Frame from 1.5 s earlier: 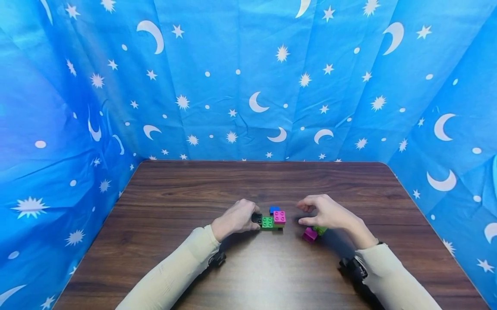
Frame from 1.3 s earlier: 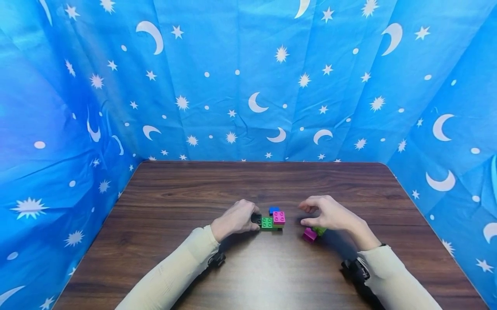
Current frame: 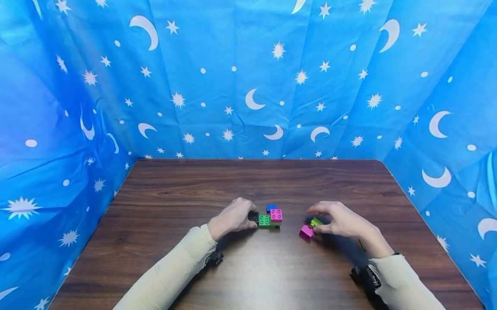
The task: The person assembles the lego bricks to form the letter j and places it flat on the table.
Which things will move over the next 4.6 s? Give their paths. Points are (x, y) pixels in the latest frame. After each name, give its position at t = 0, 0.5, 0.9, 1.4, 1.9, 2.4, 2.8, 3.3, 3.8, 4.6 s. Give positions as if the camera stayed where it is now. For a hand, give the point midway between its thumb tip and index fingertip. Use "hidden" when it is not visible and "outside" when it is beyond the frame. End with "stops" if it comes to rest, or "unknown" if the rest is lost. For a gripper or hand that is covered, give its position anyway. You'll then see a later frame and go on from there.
lime green square lego brick: (316, 225) (317, 225) (317, 225) (317, 225) (312, 220) (308, 217) (306, 215) (300, 211) (297, 209) (289, 210)
right hand: (314, 220) (316, 225) (316, 226) (317, 227) (313, 221) (310, 218) (309, 216) (304, 213) (301, 210) (293, 210)

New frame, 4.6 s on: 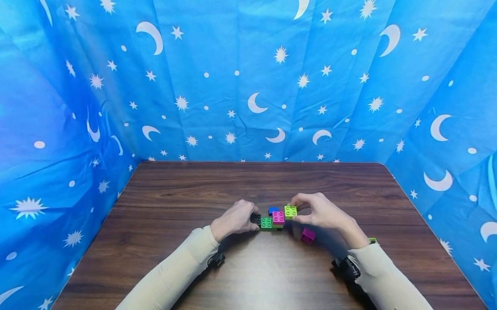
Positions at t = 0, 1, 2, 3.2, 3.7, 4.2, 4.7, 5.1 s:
lime green square lego brick: (290, 212) (281, 213) stops
right hand: (295, 213) (285, 215) stops

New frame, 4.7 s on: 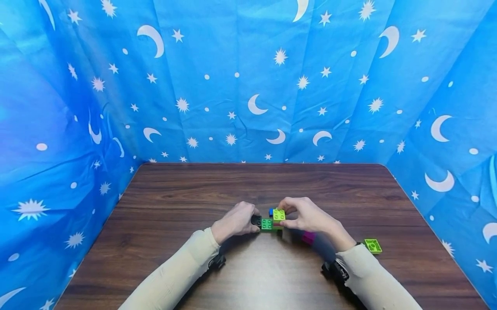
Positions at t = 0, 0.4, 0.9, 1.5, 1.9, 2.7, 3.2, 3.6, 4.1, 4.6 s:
right hand: (282, 217) (282, 217) (285, 213) (292, 214) (296, 216) (303, 223) (307, 229) (310, 231) (310, 236) (311, 237)

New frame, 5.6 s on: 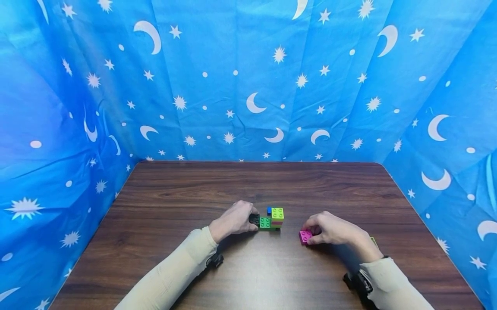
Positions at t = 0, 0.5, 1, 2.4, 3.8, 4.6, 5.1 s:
pink square lego brick: (306, 237) (304, 233) (303, 227) (299, 215) (289, 212) (288, 210) (285, 210)
right hand: (308, 236) (307, 232) (305, 228) (299, 216) (290, 213) (289, 212) (286, 211)

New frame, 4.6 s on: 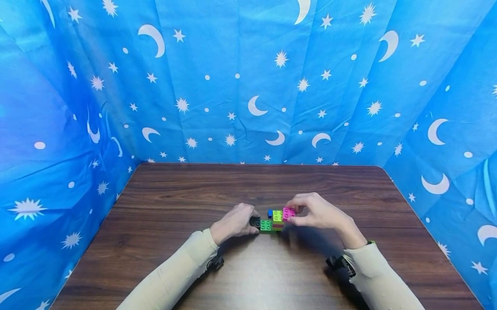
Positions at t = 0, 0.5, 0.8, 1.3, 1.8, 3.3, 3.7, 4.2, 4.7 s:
pink square lego brick: (289, 214) (286, 213) (284, 212) (282, 211) stops

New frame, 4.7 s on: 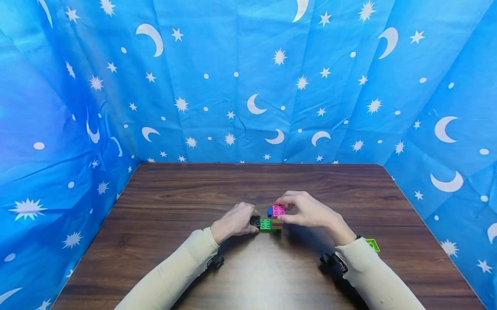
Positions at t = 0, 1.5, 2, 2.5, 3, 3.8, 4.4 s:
right hand: (280, 212) (304, 203) (312, 205) (320, 207) (328, 209) (337, 215) (345, 222)

